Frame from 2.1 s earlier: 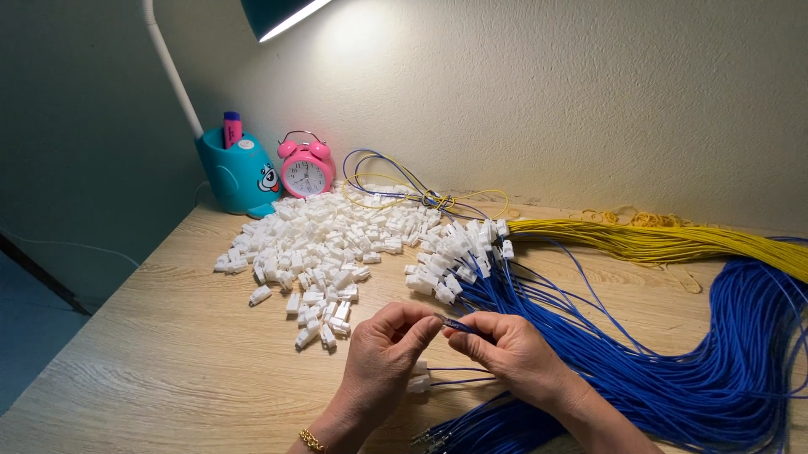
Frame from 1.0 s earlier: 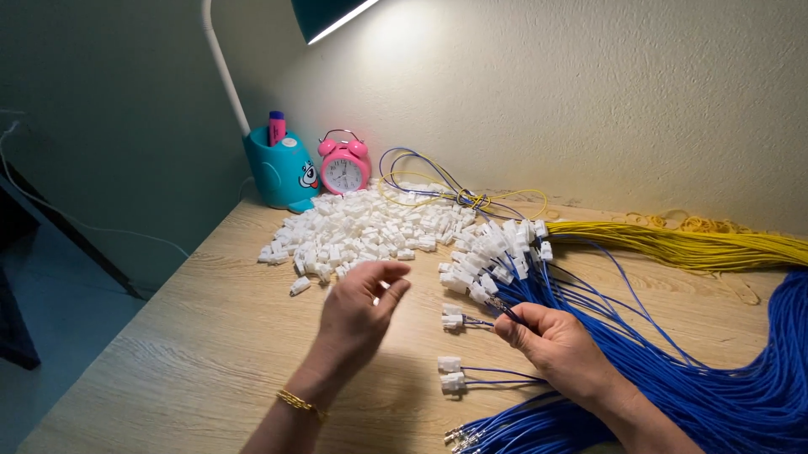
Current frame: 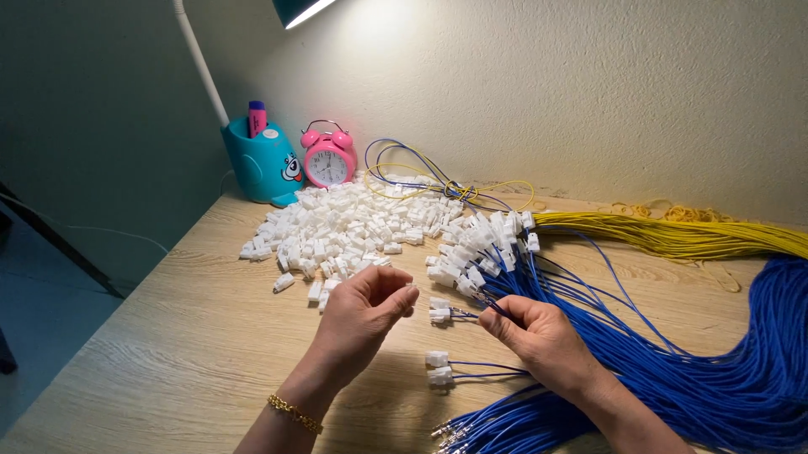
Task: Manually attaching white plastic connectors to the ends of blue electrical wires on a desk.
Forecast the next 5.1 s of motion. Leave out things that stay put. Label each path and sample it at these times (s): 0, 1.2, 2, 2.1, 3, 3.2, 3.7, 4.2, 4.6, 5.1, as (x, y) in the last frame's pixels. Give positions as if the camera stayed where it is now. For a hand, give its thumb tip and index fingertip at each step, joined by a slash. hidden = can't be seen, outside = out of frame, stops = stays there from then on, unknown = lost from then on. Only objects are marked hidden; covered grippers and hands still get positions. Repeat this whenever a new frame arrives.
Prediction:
small bunch of blue wires: (505, 315) (503, 318) (504, 318) (503, 318) (503, 311) (498, 320) (495, 317) (494, 310) (510, 295) (510, 297)
white plastic connector: (410, 288) (448, 313) (455, 319) (454, 319) (444, 313) (440, 348) stops
left hand: (416, 292)/(414, 288) (438, 308)/(443, 301) (448, 318)/(450, 308) (447, 316)/(449, 309) (448, 318)/(448, 307) (457, 313)/(455, 301) (457, 311)/(459, 320) (456, 309)/(452, 320) (309, 242)/(303, 229) (314, 258)/(296, 246)
right hand: (481, 315)/(495, 337) (478, 323)/(491, 338) (479, 325)/(491, 338) (477, 326)/(490, 339) (479, 314)/(490, 333) (472, 323)/(482, 340) (476, 321)/(479, 330) (478, 318)/(483, 330) (495, 301)/(492, 313) (495, 304)/(490, 314)

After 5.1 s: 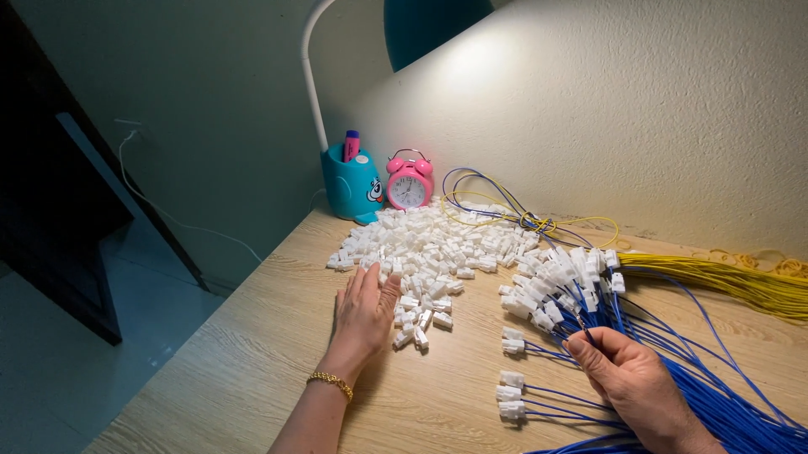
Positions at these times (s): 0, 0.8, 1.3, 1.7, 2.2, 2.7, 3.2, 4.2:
small bunch of blue wires: (590, 338) (587, 336) (587, 337) (587, 336) (585, 338) (587, 347) (596, 351) (585, 356)
white plastic connector: hidden hidden (477, 323) (470, 311) (499, 322) (508, 339) (520, 345) (532, 355)
left hand: (397, 275)/(377, 262) (475, 328)/(473, 312) (472, 337)/(473, 332) (478, 315)/(473, 312) (495, 311)/(500, 306) (514, 343)/(513, 320) (517, 347)/(520, 335) (529, 355)/(529, 346)
right hand: (572, 343)/(567, 353) (571, 343)/(565, 353) (569, 342)/(567, 354) (569, 342)/(567, 354) (567, 343)/(566, 357) (563, 354)/(578, 374) (565, 357)/(576, 372) (555, 365)/(566, 377)

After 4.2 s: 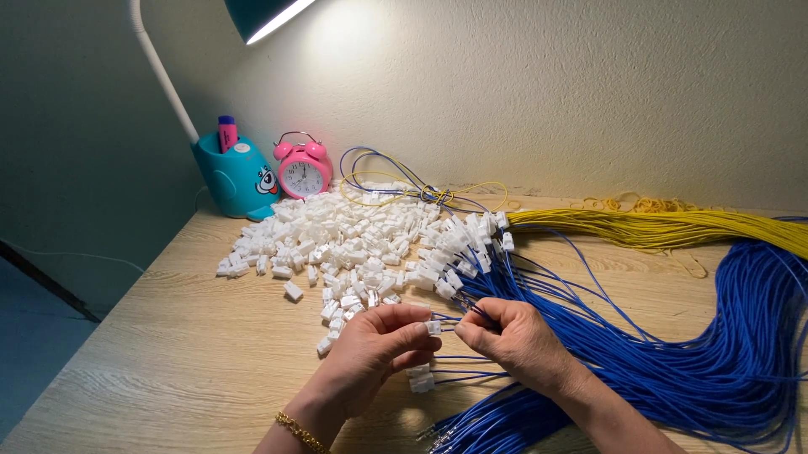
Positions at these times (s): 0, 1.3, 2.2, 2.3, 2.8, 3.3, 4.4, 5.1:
small bunch of blue wires: (484, 317) (468, 322) (466, 324) (466, 323) (467, 324) (477, 309) (475, 314) (482, 309)
white plastic connector: (433, 327) (417, 366) stops
white plastic connector: hidden hidden hidden hidden hidden hidden (398, 306) (423, 319)
left hand: (429, 328)/(431, 318) (442, 329)/(438, 317) (434, 324)/(439, 319) (431, 323)/(437, 317) (432, 319)/(437, 322) (370, 290)/(376, 287) (397, 316)/(398, 303) (415, 316)/(431, 312)
right hand: (458, 331)/(469, 339) (451, 327)/(450, 337) (452, 331)/(450, 343) (463, 314)/(447, 317) (452, 335)/(451, 338) (462, 316)/(453, 314) (459, 319)/(457, 329) (464, 316)/(475, 334)

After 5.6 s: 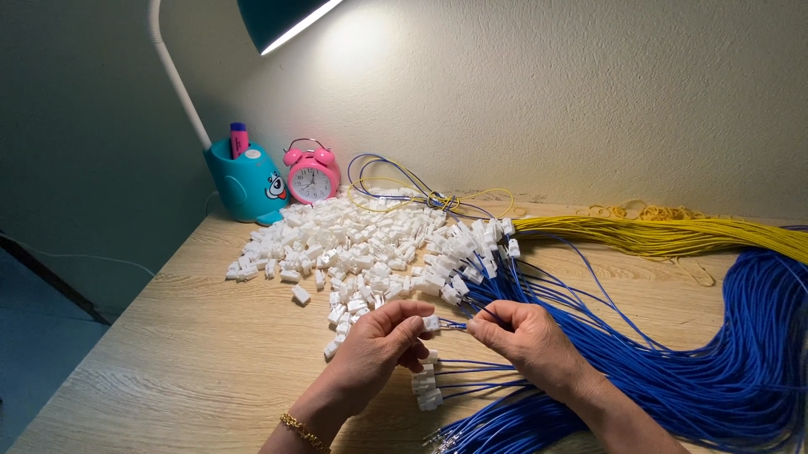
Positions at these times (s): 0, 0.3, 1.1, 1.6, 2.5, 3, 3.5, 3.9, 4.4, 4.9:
small bunch of blue wires: (489, 315) (488, 316) (484, 326) (482, 330) (468, 329) (472, 326) stops
white plastic connector: (431, 324) (432, 326) (442, 333) (447, 337) (427, 365) (427, 365) (427, 365) (427, 365) (427, 365) hidden
white plastic connector: hidden hidden hidden hidden hidden hidden hidden (357, 338) (412, 319) (423, 325)
left hand: (422, 322)/(433, 315) (423, 321)/(433, 319) (435, 326)/(445, 325) (441, 330)/(448, 327) (438, 327)/(438, 325) (347, 326)/(346, 312) (354, 370)/(347, 325) (369, 357)/(368, 346) (406, 319)/(419, 315) (417, 329)/(430, 317)
right hand: (469, 325)/(480, 341) (468, 327)/(479, 343) (463, 335)/(472, 347) (458, 337)/(468, 350) (457, 340)/(451, 339) (466, 328)/(463, 334) (465, 328)/(464, 334) (464, 329)/(463, 337) (471, 318)/(465, 319) (466, 325)/(470, 338)

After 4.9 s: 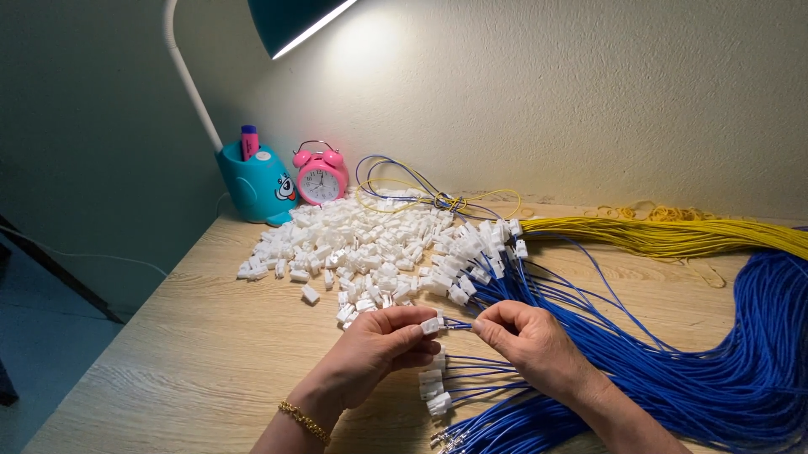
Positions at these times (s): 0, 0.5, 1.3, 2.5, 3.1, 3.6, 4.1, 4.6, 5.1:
small bunch of blue wires: (482, 325) (480, 327) (478, 336) (478, 362) (482, 336) (493, 322) (520, 264) hidden hidden
white plastic connector: (432, 325) (436, 329) (444, 335) (433, 350) (444, 326) (456, 304) hidden hidden hidden
left hand: (426, 329)/(438, 317) (430, 330)/(439, 322) (440, 334)/(446, 326) (387, 292)/(392, 287) (385, 295)/(392, 287) (366, 288)/(376, 281) (371, 292)/(379, 285) (413, 340)/(422, 329) (432, 356)/(440, 344)
right hand: (475, 325)/(478, 338) (473, 329)/(479, 338) (470, 335)/(475, 345) (471, 405)/(458, 341) (470, 353)/(469, 327) (483, 331)/(486, 326) (518, 263)/(541, 277) (501, 410)/(489, 385) (498, 449)/(490, 400)

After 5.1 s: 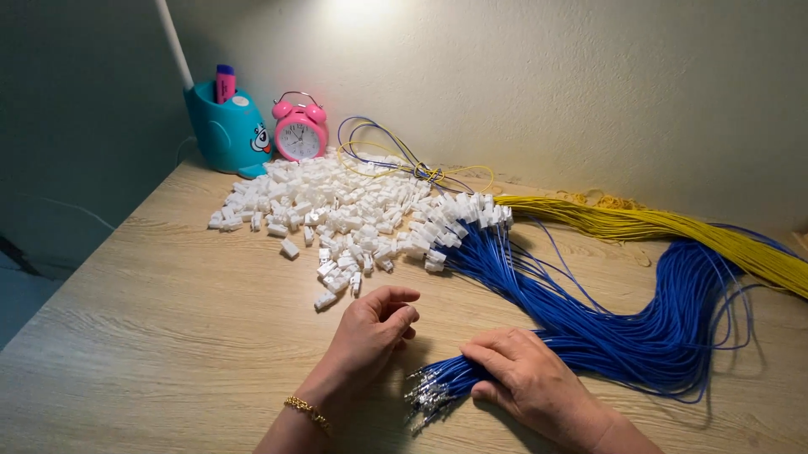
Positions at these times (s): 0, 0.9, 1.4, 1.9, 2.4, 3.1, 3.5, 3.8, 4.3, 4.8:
small bunch of blue wires: hidden (478, 352) (492, 296) (481, 296) (473, 292) (477, 279) (471, 306) (483, 291) (478, 298) (477, 294)
single blue wire: hidden hidden (460, 311) (452, 311) (442, 305) (443, 318) (439, 318) (445, 295) (442, 303) (449, 308)
left hand: (415, 310)/(421, 300) (404, 309)/(412, 300) (404, 302)/(412, 298) (425, 306)/(432, 305) (418, 305)/(423, 299) (417, 310)/(421, 307) (419, 308)/(423, 305) (434, 310)/(428, 295) (463, 303)/(455, 319) (458, 310)/(458, 321)
right hand: (468, 390)/(463, 350) (480, 363)/(480, 353) (483, 306)/(472, 310) (464, 310)/(465, 310) (453, 299)/(456, 312) (461, 291)/(468, 305) (446, 317)/(458, 333) (456, 296)/(461, 308) (457, 304)/(456, 310) (457, 309)/(455, 306)

